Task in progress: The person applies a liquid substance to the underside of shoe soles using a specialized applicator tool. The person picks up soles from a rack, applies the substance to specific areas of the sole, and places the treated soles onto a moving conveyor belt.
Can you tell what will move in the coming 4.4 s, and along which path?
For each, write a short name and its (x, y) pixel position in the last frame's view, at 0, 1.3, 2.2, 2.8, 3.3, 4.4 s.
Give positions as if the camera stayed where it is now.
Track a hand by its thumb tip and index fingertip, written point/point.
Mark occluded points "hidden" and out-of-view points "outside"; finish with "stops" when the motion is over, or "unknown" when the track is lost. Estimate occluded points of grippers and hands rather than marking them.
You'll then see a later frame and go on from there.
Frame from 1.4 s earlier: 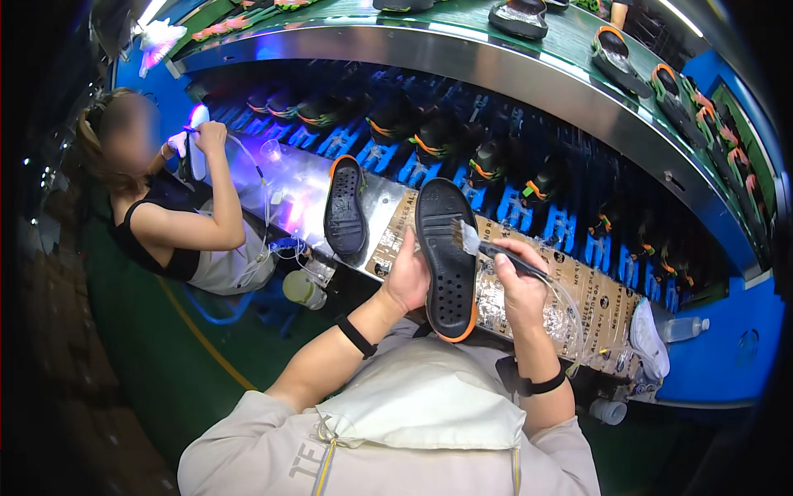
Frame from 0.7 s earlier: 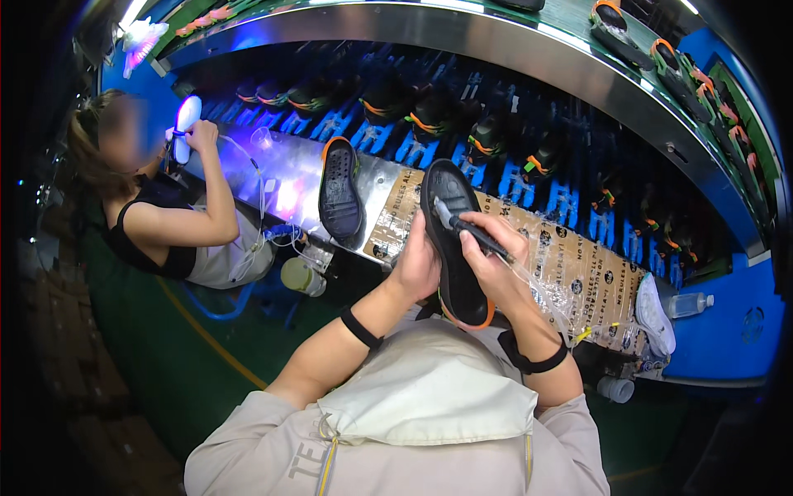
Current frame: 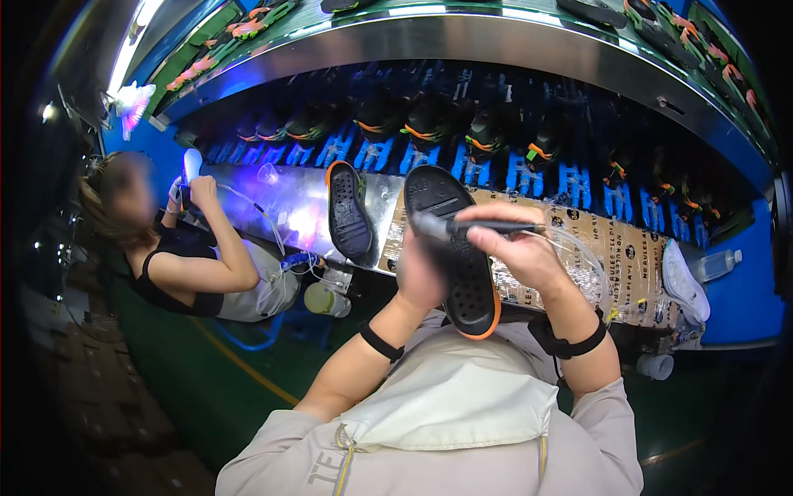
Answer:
glue applicator brush with tube: (468, 227) (452, 271) (465, 266) (517, 217) (491, 222) (426, 212)
black sole with orange heel: (451, 252) (384, 170) (489, 192) (403, 191) (434, 250) (425, 224)
left hand: (404, 220)/(457, 207) (307, 152)/(419, 129) (512, 128)/(511, 173) (344, 171)/(396, 157) (408, 250)/(450, 247) (392, 230)/(437, 211)
right hand: (465, 241)/(459, 226) (445, 289)/(437, 263) (466, 271)/(443, 252) (514, 228)/(507, 211) (481, 222)/(480, 217) (422, 216)/(417, 193)

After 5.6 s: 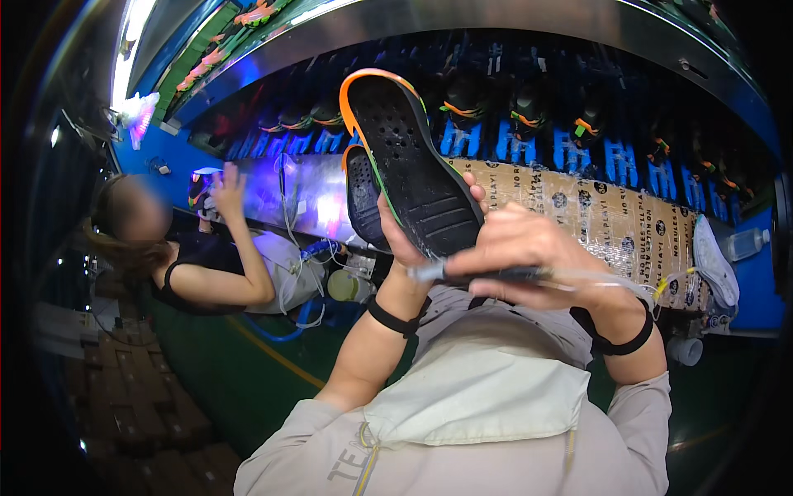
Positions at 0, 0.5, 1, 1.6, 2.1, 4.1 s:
glue applicator brush with tube: (483, 270) (497, 296) (510, 267) (518, 280) (489, 283) (542, 191)
black sole with orange heel: (413, 167) (414, 148) (478, 136) (518, 179) (432, 137) (476, 233)
left hand: (379, 187)/(453, 166) (354, 162)/(454, 140) (418, 131)/(479, 135) (474, 145)/(502, 156) (358, 151)/(475, 135) (443, 215)/(489, 223)
right hand: (474, 275)/(457, 256) (489, 303)/(468, 281) (498, 291)/(482, 267) (509, 289)/(491, 268) (491, 295)/(471, 268) (531, 204)/(527, 187)

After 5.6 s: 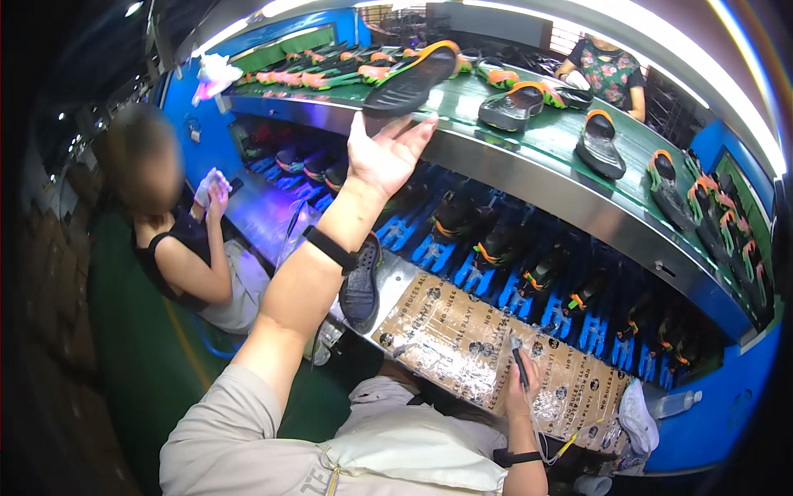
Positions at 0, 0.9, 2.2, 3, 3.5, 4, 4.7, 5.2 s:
glue applicator brush with tube: (519, 361) (515, 368) (516, 358) (495, 341) (480, 326) (469, 388) (478, 382) (521, 375)
black sole with orange heel: hidden hidden (352, 145) (444, 338) (453, 355) (443, 339) (452, 357) (496, 302)
left hand: (363, 109)/(416, 105) (364, 72)/(372, 56) (348, 158)/(361, 154) (411, 307)/(451, 310) (423, 316)/(466, 321) (416, 302)/(461, 309) (422, 318)/(469, 326) (468, 268)/(521, 284)
right hand: (515, 365)/(522, 352) (508, 368)/(515, 354) (509, 361)/(516, 349) (490, 342)/(492, 331) (471, 328)/(472, 315) (463, 388)/(462, 375) (474, 387)/(476, 373) (517, 371)/(521, 354)

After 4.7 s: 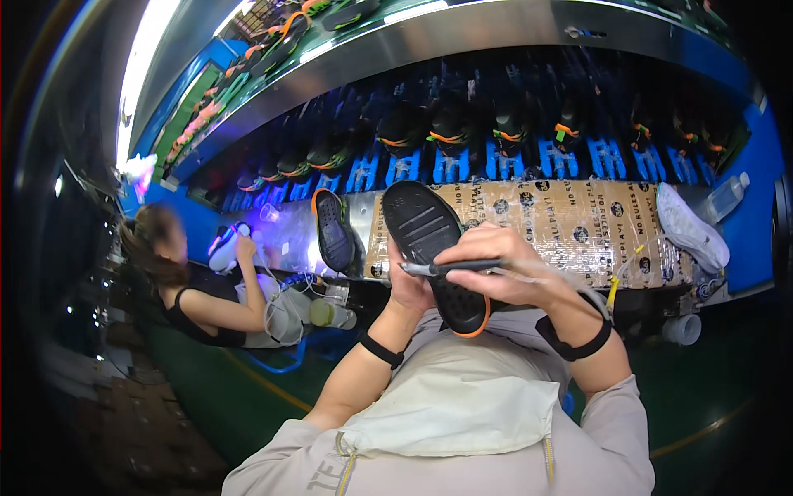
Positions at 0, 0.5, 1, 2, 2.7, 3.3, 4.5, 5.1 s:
glue applicator brush with tube: (452, 267) (494, 237) (488, 257) (493, 237) (525, 219) (488, 184) (437, 235) (445, 247)
black sole with orange heel: (436, 254) (461, 156) (414, 161) (503, 185) (417, 232) (463, 235) (433, 217) (411, 208)
left hand: (385, 233)/(434, 215) (395, 163)/(461, 145) (347, 164)/(425, 134) (514, 128)/(517, 174) (377, 242)/(433, 239) (438, 240)/(481, 231) (414, 231)/(455, 212) (393, 226)/(430, 205)
right hand: (452, 273)/(444, 258) (488, 236)/(481, 214) (483, 265)/(471, 240) (494, 259)/(474, 246) (520, 224)/(517, 212) (472, 190)/(472, 181) (441, 234)/(429, 218) (443, 259)/(430, 243)

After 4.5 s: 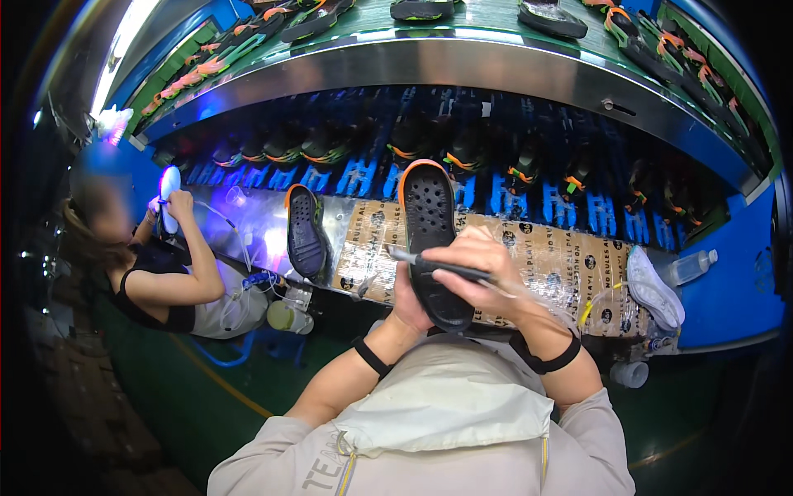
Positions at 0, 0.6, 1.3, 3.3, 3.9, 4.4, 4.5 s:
glue applicator brush with tube: (440, 265) (447, 279) (458, 313) (495, 271) (512, 272) stops
black sole with orange heel: (432, 243) (413, 230) (408, 204) (380, 230) (307, 226) (297, 227) (297, 227)
left hand: (403, 251)/(450, 241) (381, 242)/(426, 228) (357, 215)/(441, 214) (343, 229)/(372, 224) (299, 220)/(286, 220) (266, 117)/(256, 103) (249, 69)/(242, 53)
right hand: (444, 265)/(436, 246) (441, 290)/(432, 273) (452, 323)/(439, 304) (483, 287)/(479, 266) (511, 279)/(510, 266) stops

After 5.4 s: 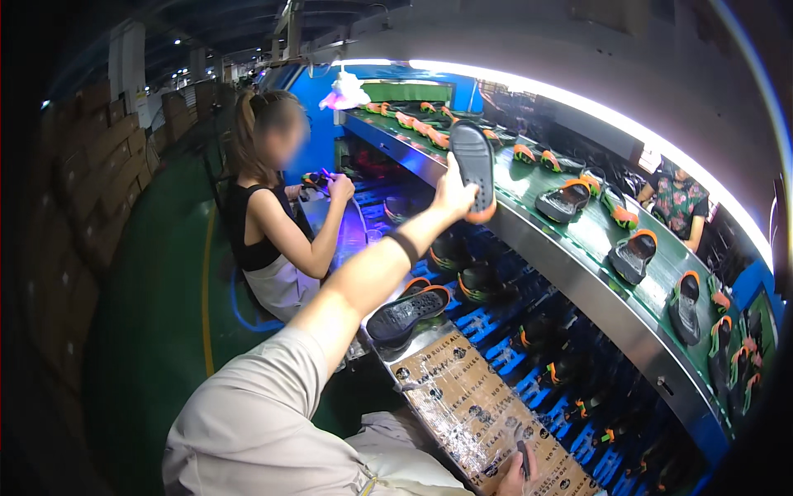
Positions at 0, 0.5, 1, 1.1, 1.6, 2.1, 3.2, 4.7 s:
glue applicator brush with tube: (523, 455) (546, 447) (528, 412) (527, 410) (517, 407) (526, 412) (481, 427) (531, 441)
black sole with orange heel: (473, 170) (485, 371) (485, 419) (485, 419) (487, 422) (483, 428) (473, 372) (472, 366)
left hand: (479, 188)/(453, 157) (483, 369)/(503, 368) (471, 379)/(506, 405) (473, 381)/(506, 406) (478, 386)/(509, 405) (476, 388)/(506, 405) (464, 338)/(502, 371) (453, 319)/(486, 349)
right hand: (521, 455)/(524, 446) (542, 445)/(546, 437) (520, 407)/(524, 398) (519, 404)/(523, 396) (508, 403)/(514, 395) (513, 414)/(521, 403) (465, 432)/(473, 418) (518, 444)/(525, 432)

